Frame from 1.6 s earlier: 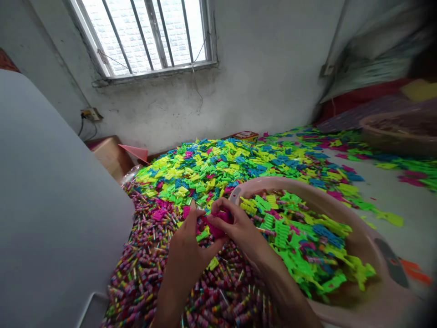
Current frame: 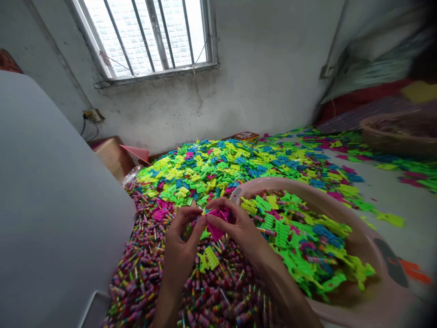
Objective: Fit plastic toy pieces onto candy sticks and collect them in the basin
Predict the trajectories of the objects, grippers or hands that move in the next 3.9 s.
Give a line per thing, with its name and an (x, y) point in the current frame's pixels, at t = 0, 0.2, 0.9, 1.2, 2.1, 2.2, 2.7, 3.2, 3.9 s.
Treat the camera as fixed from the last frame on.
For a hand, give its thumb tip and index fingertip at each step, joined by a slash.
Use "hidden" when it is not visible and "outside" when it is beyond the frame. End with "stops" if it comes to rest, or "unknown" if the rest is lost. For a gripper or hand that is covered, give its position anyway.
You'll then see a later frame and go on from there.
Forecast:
left hand: (204, 216)/(202, 214) (204, 218)/(201, 216) (204, 218)/(202, 216) (204, 217)/(201, 215) (205, 221)/(202, 217) (205, 222)/(202, 217) (202, 221)/(202, 219) (224, 234)/(208, 212) (224, 231)/(214, 222)

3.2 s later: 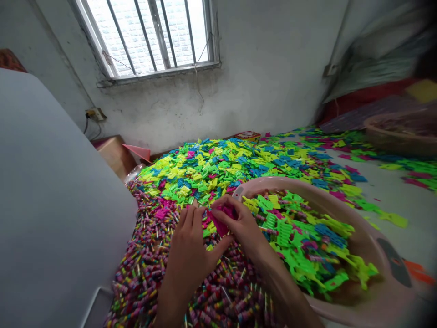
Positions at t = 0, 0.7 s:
left hand: (226, 232)/(211, 210) (227, 230)/(216, 220)

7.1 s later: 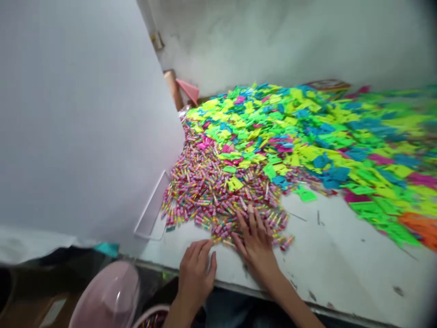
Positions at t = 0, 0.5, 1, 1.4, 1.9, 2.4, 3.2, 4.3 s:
green plastic toy piece: (305, 194) (305, 194) (305, 197) (278, 205) (274, 208) (279, 210) (267, 213) (267, 225)
pink striped candy stick: hidden hidden hidden (251, 205) (244, 210) (254, 215) (244, 216) (251, 224)
left hand: (210, 257)/(216, 248) (219, 227)/(220, 223) unknown
right hand: (236, 235)/(235, 214) (294, 196)/(298, 185) (314, 193)/(308, 199) (278, 204)/(273, 203) (274, 208)/(268, 204) (278, 209)/(274, 211) (265, 211)/(260, 213) (262, 221)/(259, 220)

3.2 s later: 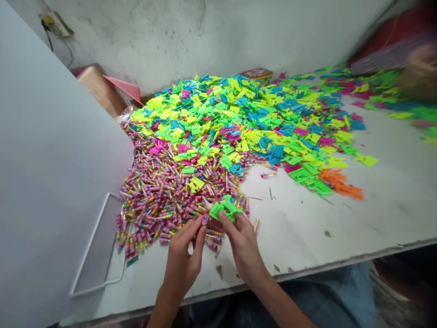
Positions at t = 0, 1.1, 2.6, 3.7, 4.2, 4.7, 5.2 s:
green plastic toy piece: (225, 210) (226, 224) (213, 229) (211, 231) (226, 229) (230, 211) (234, 193)
yellow plastic toy piece: (196, 184) (196, 184) (196, 184) (196, 184) (196, 184) (193, 184) (209, 195)
pink striped candy stick: (204, 220) (209, 231) hidden hidden hidden hidden hidden
left hand: (203, 231)/(207, 217) (203, 238)/(211, 218) (215, 243)/(200, 219) (210, 242)/(204, 237) (222, 246)/(216, 228) (181, 212)/(179, 212) (181, 213)/(182, 204)
right hand: (220, 211)/(218, 212) (218, 224)/(216, 222) (208, 223)/(204, 226) (207, 227)/(205, 236) (220, 224)/(213, 214) (187, 185)/(195, 180) (212, 191)/(214, 190)

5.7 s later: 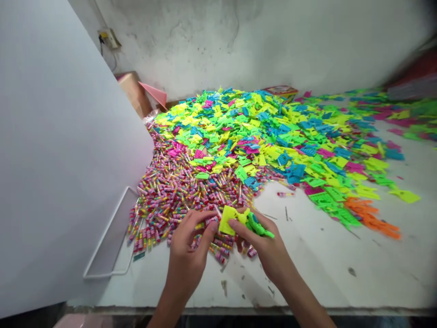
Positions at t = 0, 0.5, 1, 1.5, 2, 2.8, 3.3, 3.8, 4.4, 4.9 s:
green plastic toy piece: (259, 227) (262, 240) (255, 233) (259, 236) (259, 239) (262, 240) (258, 247) (252, 244) (261, 237) (296, 202)
yellow plastic toy piece: (231, 220) (235, 220) (230, 226) (232, 227) (233, 235) (236, 241) (234, 250) (228, 247) (227, 230) (292, 200)
pink striped candy stick: (211, 220) (218, 225) (215, 226) (216, 228) (218, 233) (217, 228) (216, 237) hidden hidden hidden
left hand: (213, 225)/(215, 216) (218, 229)/(223, 222) (216, 230)/(221, 224) (216, 232)/(223, 221) (217, 240)/(228, 232) (217, 234)/(224, 224) (212, 243)/(225, 234) (234, 268)/(216, 231) (232, 247)/(223, 237) (215, 223)/(223, 212)
right hand: (229, 220)/(231, 218) (233, 230)/(234, 222) (228, 227)/(229, 228) (231, 228)/(231, 226) (232, 235)/(232, 233) (235, 238)/(244, 254) (232, 244)/(237, 255) (226, 239)/(235, 254) (237, 227)/(233, 219) (276, 192)/(274, 190)

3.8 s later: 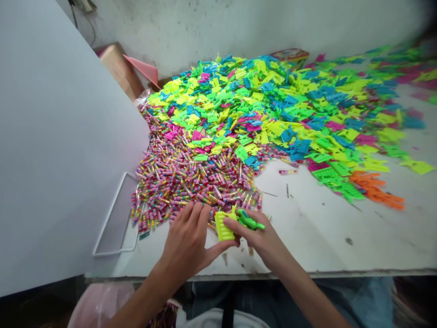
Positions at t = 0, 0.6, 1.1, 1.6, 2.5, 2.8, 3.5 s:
green plastic toy piece: (250, 220) (260, 214) (297, 178) (265, 164) (255, 205) (260, 210) (261, 222)
yellow plastic toy piece: (226, 225) (224, 210) (292, 177) (280, 185) (250, 203) (253, 210) (254, 221)
blue plastic toy piece: (253, 162) (253, 162) (253, 162) (253, 157) (229, 196) (229, 215) (228, 229)
pink striped candy stick: hidden hidden hidden (214, 195) (212, 201) (205, 202) (211, 214)
left hand: (232, 243)/(214, 211) (231, 224)/(222, 215) (215, 203)/(222, 192) (216, 196)/(216, 193) (217, 196)/(218, 206) (207, 203)/(212, 201) (211, 214)/(216, 226)
right hand: (224, 218)/(234, 231) (235, 205)/(232, 198) (277, 169)/(275, 167) (251, 163)/(254, 156) (231, 197)/(235, 191) (231, 209)/(234, 202) (230, 225)/(235, 217)

